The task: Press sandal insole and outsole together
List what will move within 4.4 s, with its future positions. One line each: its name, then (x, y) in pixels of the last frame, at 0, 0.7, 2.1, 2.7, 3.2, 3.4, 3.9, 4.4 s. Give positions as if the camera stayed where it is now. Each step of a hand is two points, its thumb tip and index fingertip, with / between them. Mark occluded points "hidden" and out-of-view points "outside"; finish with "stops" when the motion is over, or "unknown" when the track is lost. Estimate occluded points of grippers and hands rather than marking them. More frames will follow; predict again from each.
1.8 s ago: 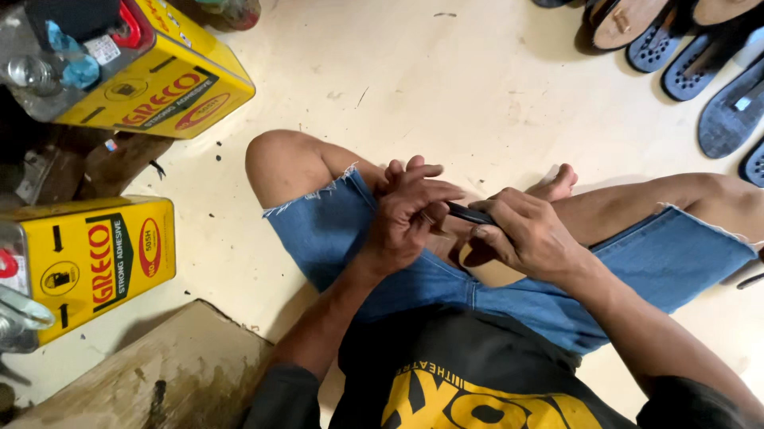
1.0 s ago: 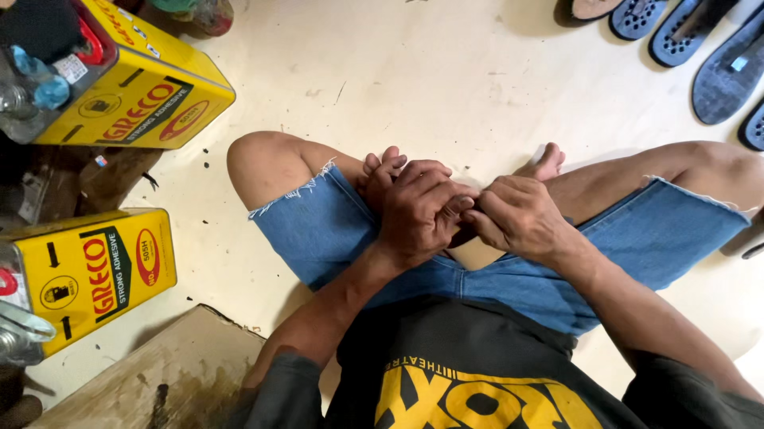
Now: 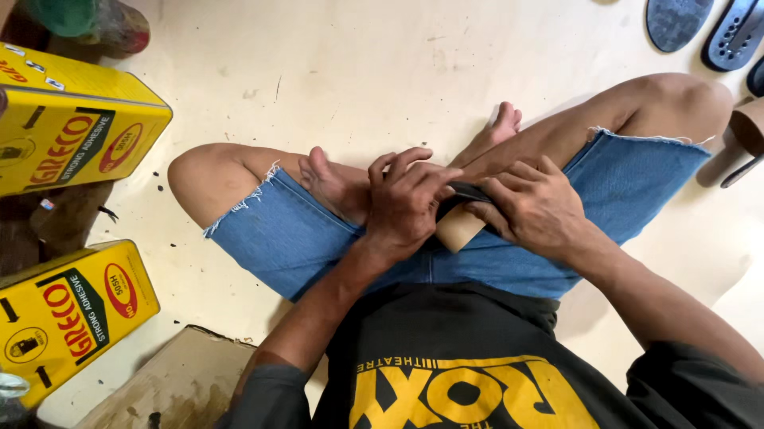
black sandal with tan strap and round toe post: (466, 203) (475, 201) (513, 212) (481, 220) (448, 230) (435, 221) (380, 238) (303, 258)
left hand: (455, 185)/(460, 175) (477, 187)/(475, 181) (523, 227)/(513, 188) (493, 232)/(488, 171) (476, 230)/(473, 184) (449, 217)/(448, 190) (388, 252)/(382, 191) (243, 277)/(252, 202)
right hand: (466, 202)/(485, 191) (477, 207)/(486, 193) (541, 229)/(550, 193) (494, 228)/(493, 182) (471, 214)/(470, 201) (451, 207)/(442, 187) (407, 245)/(394, 191) (357, 245)/(331, 190)

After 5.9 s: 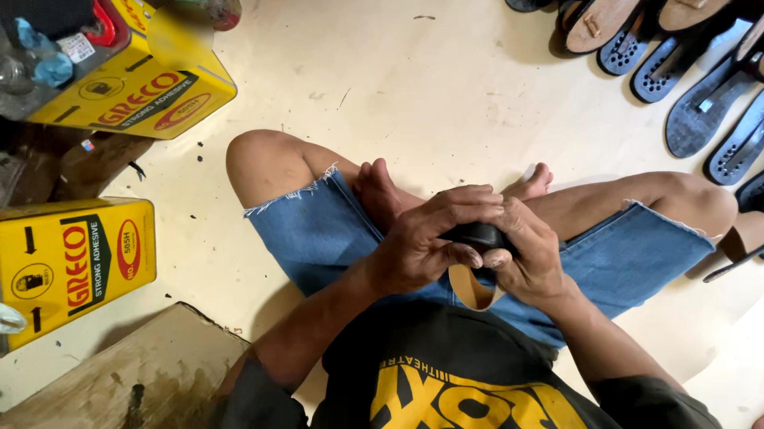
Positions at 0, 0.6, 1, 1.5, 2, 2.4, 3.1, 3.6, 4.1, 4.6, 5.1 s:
black sandal with tan strap and round toe post: (474, 244) (426, 230) (421, 240) (437, 249) (461, 245) (483, 237) (510, 230) (528, 240) (520, 261) (455, 229) (388, 195)
left hand: (489, 260)/(502, 209) (428, 234)/(430, 193) (416, 243)/(422, 213) (443, 242)/(438, 221) (464, 234)/(462, 223) (465, 219)/(474, 217) (510, 231)/(501, 217) (537, 245)/(541, 224) (535, 277)/(556, 235) (423, 186)/(460, 179) (325, 147)/(355, 152)
right hand: (484, 255)/(472, 209) (428, 234)/(430, 209) (423, 238)/(418, 214) (443, 249)/(446, 235) (470, 246)/(471, 233) (508, 253)/(494, 230) (532, 230)/(521, 219) (559, 230)/(539, 240) (535, 290)/(513, 236) (486, 220)/(456, 205) (419, 177)/(414, 189)

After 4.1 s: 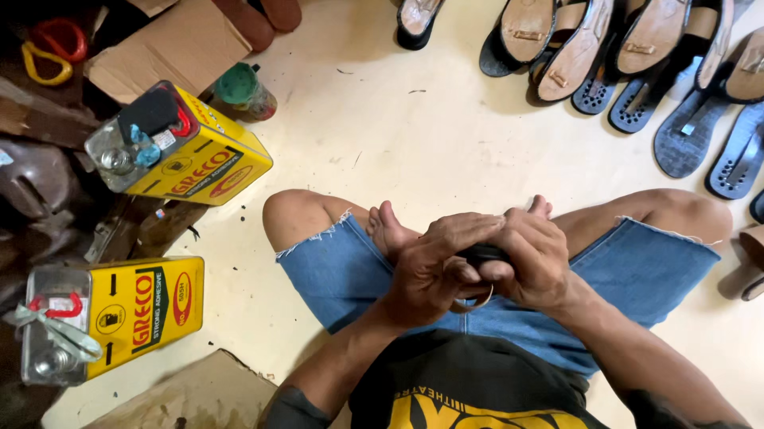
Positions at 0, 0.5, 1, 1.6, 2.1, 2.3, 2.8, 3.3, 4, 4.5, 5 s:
black sandal with tan strap and round toe post: (480, 255) (430, 239) (386, 227) (466, 157) (501, 218) (484, 270) (452, 243) (439, 251) (447, 219) (438, 189) (443, 139)
left hand: (485, 261)/(502, 230) (397, 205)/(429, 199) (333, 192)/(357, 195) (439, 234)/(418, 193) (448, 291)/(465, 270) (440, 319)/(464, 303) (414, 274)/(422, 271) (421, 272)/(423, 261) (415, 244)/(384, 210) (398, 205)/(392, 202) (438, 181)/(439, 195)
right hand: (493, 276)/(481, 242) (452, 228)/(435, 224) (408, 209)/(410, 221) (467, 138)/(457, 158) (492, 208)/(478, 228) (471, 244)/(476, 270) (471, 208)/(478, 209) (471, 205)/(479, 226) (503, 188)/(464, 157) (463, 203)/(441, 206) (451, 187)/(462, 194)

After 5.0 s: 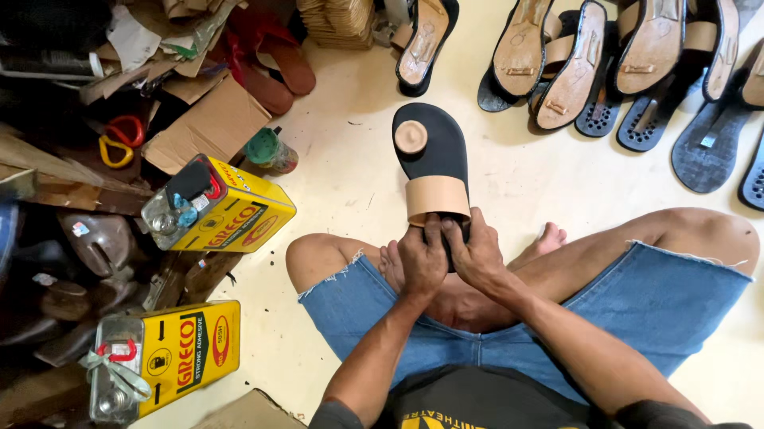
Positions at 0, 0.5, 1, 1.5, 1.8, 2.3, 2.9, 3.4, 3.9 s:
black sandal with tan strap and round toe post: (433, 179) (454, 196) (432, 169) (434, 161) (434, 167) (397, 140) (381, 125) stops
black rubber outsole: (418, 86) (418, 86) (418, 86) (418, 86) (418, 86) (418, 86) (418, 86) (418, 86) (452, 5)
left hand: (433, 217)/(438, 229) (427, 200)/(445, 208) (415, 173)/(409, 161) (418, 210)/(413, 174) (411, 206)/(405, 178) (358, 157)/(362, 132) (339, 142)/(337, 108) (410, 43)/(398, 57) (432, 61)/(425, 54)
right hand: (449, 221)/(463, 227) (476, 215)/(458, 204) (437, 246)/(435, 231) (435, 247)/(433, 239) (435, 247)/(429, 241) (432, 231)/(430, 235) (436, 237)/(430, 237) (435, 244)/(432, 242) (435, 245)/(432, 244)

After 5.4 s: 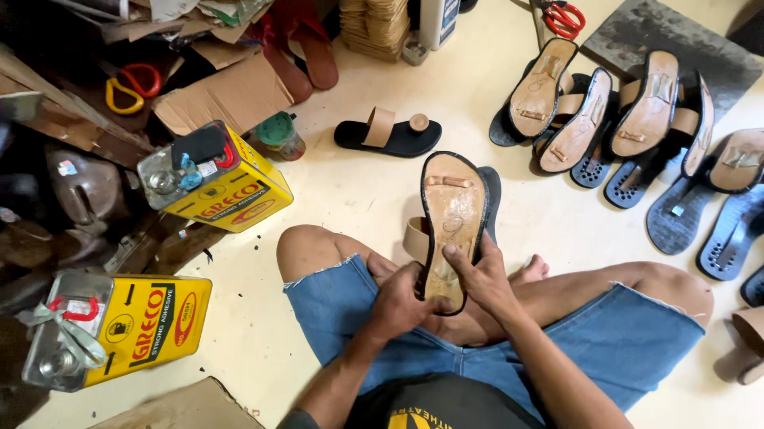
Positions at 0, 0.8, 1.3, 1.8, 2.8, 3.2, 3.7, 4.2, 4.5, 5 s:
tan sandal insole with black rim and strap: (451, 229) (424, 262) (391, 241) (392, 232) (385, 244) (339, 247) (426, 251) (523, 283) (526, 248) (537, 247)
black rubber outsole: (491, 203) (472, 213) (472, 213) (472, 213) (472, 213) (477, 212) (609, 235) (598, 325) (548, 315) (548, 311)
left hand: (459, 297)/(432, 281) (401, 223)/(389, 214) (329, 209)/(345, 223) (323, 214)/(340, 214) (375, 229)/(357, 205) (323, 234)/(293, 210) (404, 223)/(400, 203) (478, 215)/(520, 224) (487, 223)/(531, 231) (507, 239)/(542, 241)
right hand: (446, 245)/(451, 230) (451, 276)/(436, 254) (441, 283)/(439, 245) (451, 272)/(452, 244) (460, 226)/(461, 210) (460, 245)/(484, 206) (614, 263)/(602, 234) (600, 351)/(594, 349) (551, 337)/(557, 356) (551, 335)/(582, 361)

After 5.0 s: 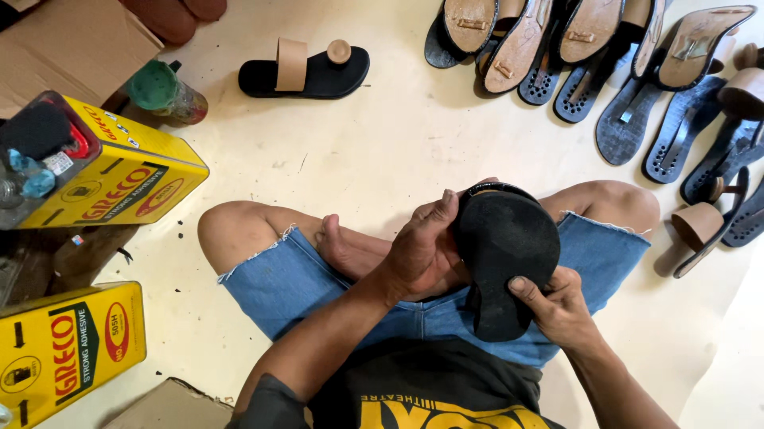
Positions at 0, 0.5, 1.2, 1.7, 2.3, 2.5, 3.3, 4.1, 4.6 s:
tan sandal insole with black rim and strap: (489, 188) (484, 193) (475, 194) (483, 194) (501, 201) (499, 198) (464, 195) (438, 195) (488, 166)
black rubber outsole: (506, 260) (507, 260) (505, 258) (499, 264) (502, 261) (502, 263) (484, 262) (462, 267) (513, 207)
left hand: (454, 192)/(494, 187) (462, 190)/(498, 200) (456, 188)/(496, 189) (453, 197)/(496, 196) (500, 226)/(500, 217) (507, 227)/(509, 213) (479, 230)/(479, 208) (412, 228)/(411, 207) (393, 242)/(396, 253)
right hand: (511, 281)/(544, 302) (523, 283)/(517, 288) (510, 273)/(509, 286) (508, 280)/(507, 293) (499, 282)/(498, 297) (502, 280)/(504, 296) (493, 273)/(497, 287) (538, 358)/(465, 269) (553, 204)/(581, 138)

